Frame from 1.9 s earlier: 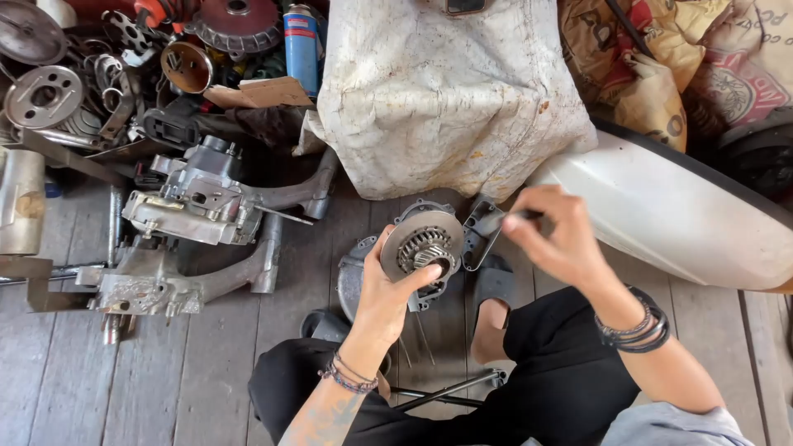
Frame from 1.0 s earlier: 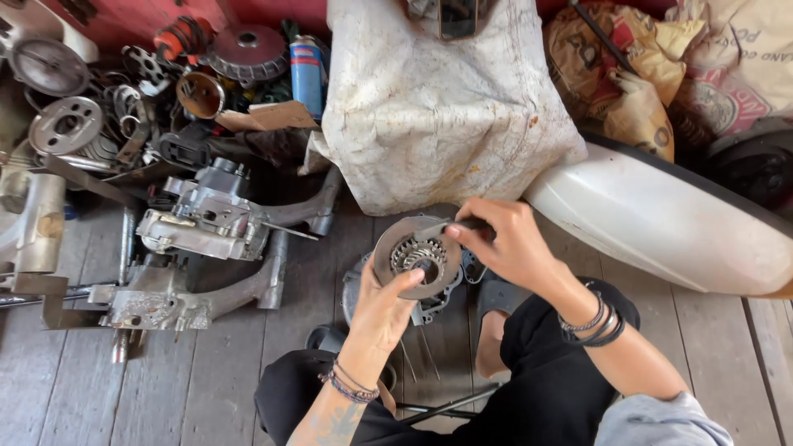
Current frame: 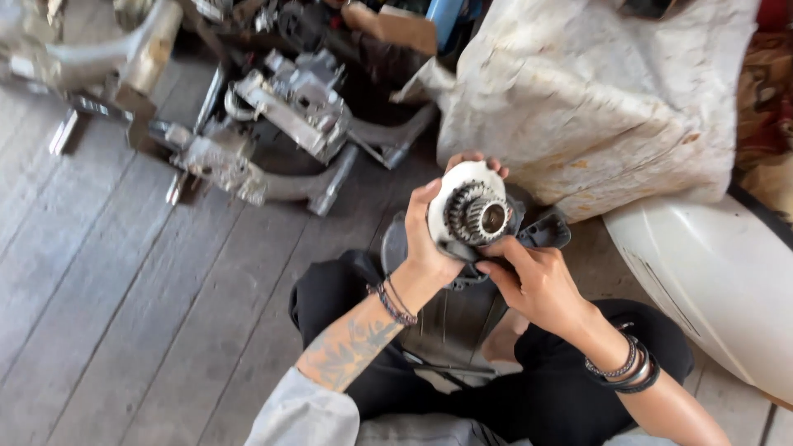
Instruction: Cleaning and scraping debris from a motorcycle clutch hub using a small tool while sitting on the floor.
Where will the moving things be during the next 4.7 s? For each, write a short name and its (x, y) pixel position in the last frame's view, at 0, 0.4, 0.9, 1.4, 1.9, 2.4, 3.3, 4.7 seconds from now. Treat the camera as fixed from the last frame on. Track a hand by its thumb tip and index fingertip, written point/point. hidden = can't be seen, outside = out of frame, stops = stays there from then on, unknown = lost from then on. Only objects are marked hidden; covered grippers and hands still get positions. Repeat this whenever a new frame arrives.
metal clutch hub with gear teeth: (472, 212) (474, 219) (469, 239) (435, 238) (422, 237) (479, 247) (475, 287) (476, 284)
flat metal scraper with black grip: (486, 259) (496, 262) (489, 278) (453, 275) (441, 274) (538, 257) (531, 248) (556, 208)
left hand: (434, 183)/(476, 160) (442, 189)/(477, 170) (443, 203)/(473, 193) (404, 205)/(433, 194) (390, 208)/(422, 196) (474, 227)/(505, 197) (473, 230)/(508, 254) (576, 388)/(577, 384)
right hand: (486, 264)/(489, 258) (490, 265)/(495, 258) (488, 283)/(493, 284) (453, 280)/(456, 286) (442, 280)/(449, 286) (523, 270)/(527, 263) (518, 257)/(523, 245) (512, 209)/(542, 210)

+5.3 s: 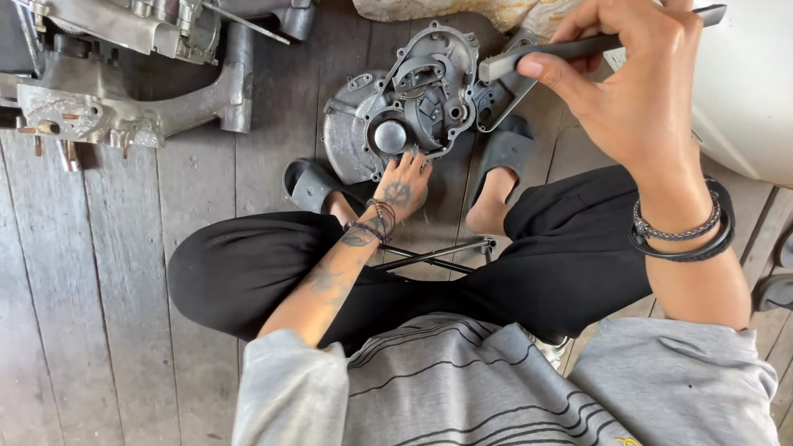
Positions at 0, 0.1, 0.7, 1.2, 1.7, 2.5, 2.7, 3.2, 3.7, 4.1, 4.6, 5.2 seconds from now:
metal clutch hub with gear teeth: hidden hidden hidden (427, 205) (426, 177) (404, 148) (385, 205) outside outside outside outside outside
flat metal scraper with black grip: (582, 47) (586, 56) (569, 75) (561, 65) (597, 34) (450, 92) (445, 110) (397, 347) (391, 390) (399, 445) outside outside
left hand: (419, 181)/(424, 168) (417, 190)/(427, 181) (415, 202)/(432, 191) (419, 233)/(432, 175) (364, 107)/(485, 117) (404, 97)/(413, 94) (372, 136)/(396, 129) (409, 428)/(377, 385) outside/(336, 396) outside outside outside
right hand: (516, 54)/(564, 52) (515, 79)/(563, 67) (505, 97)/(547, 85) (500, 90)/(537, 73) (530, 44)/(565, 36) (414, 107)/(432, 96) (413, 134)/(428, 109) (402, 354)/(402, 341) (396, 401)/(402, 387) outside/(407, 437) outside outside

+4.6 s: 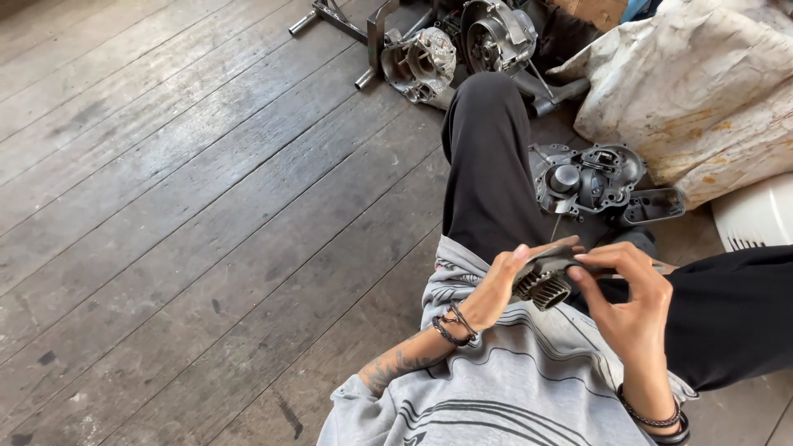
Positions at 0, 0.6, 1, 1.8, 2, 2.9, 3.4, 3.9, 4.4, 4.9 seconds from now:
metal clutch hub with gear teeth: (543, 280) (531, 288) (523, 302) (537, 281) (541, 275) (539, 282) (546, 293) (539, 293) (533, 293) (528, 289)
flat metal scraper with black grip: (595, 269) (599, 277) (589, 290) (590, 271) (596, 257) (590, 265) (588, 276) (582, 274) (566, 268) (561, 268)
left hand: (529, 244)/(576, 243) (509, 259)/(563, 253) (492, 276)/(563, 267) (508, 267)/(567, 241) (513, 259)/(572, 235) (520, 265)/(568, 244) (534, 285)/(577, 256) (537, 295)/(569, 259) (520, 292)/(564, 252) (506, 287)/(560, 247)
right hand: (573, 265)/(581, 264) (582, 270)/(590, 273) (568, 280)/(577, 285) (565, 264)/(575, 262) (577, 250)/(587, 249) (573, 263)/(582, 261) (578, 278)/(582, 272) (570, 280)/(573, 272) (563, 279)/(557, 273) (558, 277)/(554, 287)

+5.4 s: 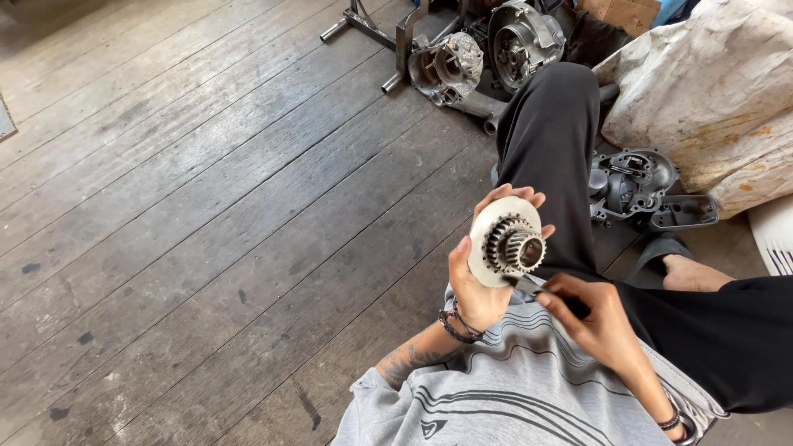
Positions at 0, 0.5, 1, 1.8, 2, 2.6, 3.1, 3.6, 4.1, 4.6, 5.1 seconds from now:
metal clutch hub with gear teeth: (509, 244) (516, 250) (531, 211) (540, 255) (531, 243) (569, 199) (571, 178) (535, 219) (540, 242) (570, 278) (577, 304)
flat metal scraper with black grip: (555, 297) (551, 296) (555, 268) (566, 295) (579, 298) (582, 254) (585, 242) (559, 287) (611, 304) (628, 287) (623, 304)
left hand: (467, 239)/(509, 193) (471, 250)/(519, 201) (486, 209)/(530, 154) (510, 260)/(547, 203) (477, 232)/(536, 190) (503, 184)/(565, 155) (507, 166)/(564, 137) (460, 218)/(525, 176) (491, 220)/(544, 197) (529, 245)/(604, 236) (553, 264)/(621, 274)
right hand: (540, 295)/(548, 307) (527, 293)/(536, 301) (539, 268)/(549, 272) (533, 293)/(553, 297) (555, 291)/(565, 307) (565, 245)/(575, 263) (574, 237)/(586, 251) (544, 281)/(562, 296) (577, 295)/(603, 312) (607, 275)/(629, 300) (589, 301)/(612, 292)

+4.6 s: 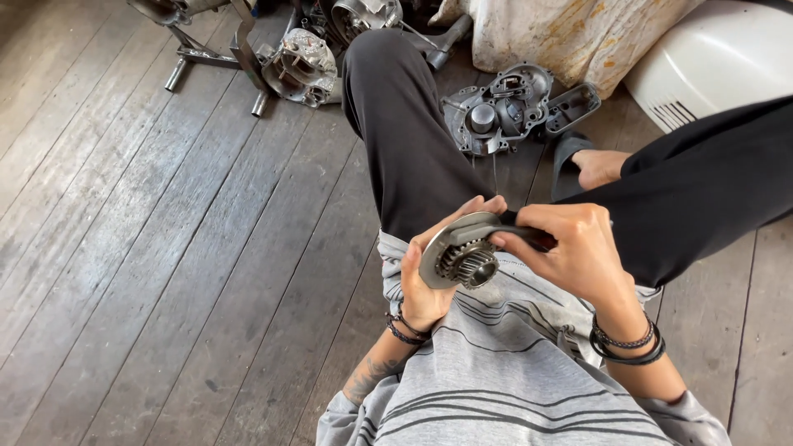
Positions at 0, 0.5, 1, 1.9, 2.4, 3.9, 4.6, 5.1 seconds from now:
metal clutch hub with gear teeth: (462, 254) (470, 284) (473, 257) (485, 133) (514, 117) (488, 103) (443, 145) (395, 141)
flat metal scraper with black grip: (520, 233) (522, 252) (536, 214) (557, 119) (560, 150) (542, 126) (492, 127) (473, 174)
left hand: (409, 243)/(478, 197) (424, 264)/(502, 230) (443, 241)/(493, 206) (500, 117)/(503, 109) (534, 139)/(531, 86) (506, 105)/(500, 74) (459, 152)/(423, 134) (417, 144)/(382, 97)
right hand: (498, 230)/(526, 244) (492, 263)/(509, 244) (510, 223)/(531, 207) (555, 119)/(539, 132) (560, 147)/(556, 166) (546, 118)/(544, 142) (500, 123)/(505, 151) (463, 156)/(475, 183)

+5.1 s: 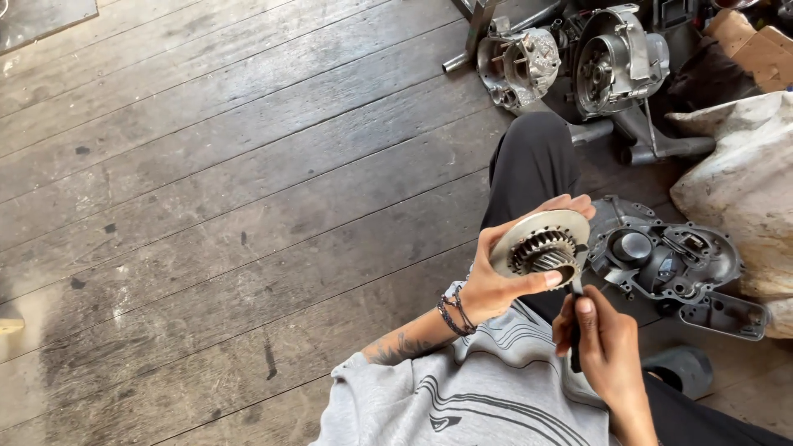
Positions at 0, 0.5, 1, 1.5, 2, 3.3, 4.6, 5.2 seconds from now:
metal clutch hub with gear teeth: (541, 250) (548, 254) (559, 261) (565, 265) (564, 271) (567, 277) (580, 290) (582, 290)
flat metal scraper with black grip: (576, 317) (572, 320) (581, 315) (586, 313) (595, 313) (600, 304) (618, 304) (648, 294)
left hand: (560, 279)/(569, 199) (566, 284)/(579, 208) (576, 291)/(596, 218) (573, 275)/(601, 225) (577, 281)/(604, 232) (578, 287)/(611, 241) (596, 304)/(629, 270) (605, 310)/(632, 268)
right hand: (584, 297)/(570, 323) (581, 302)/(564, 324) (594, 300)/(570, 321) (598, 300)/(574, 322) (607, 300)/(580, 325) (609, 299)/(587, 328) (626, 306)/(610, 316) (648, 290)/(647, 295)

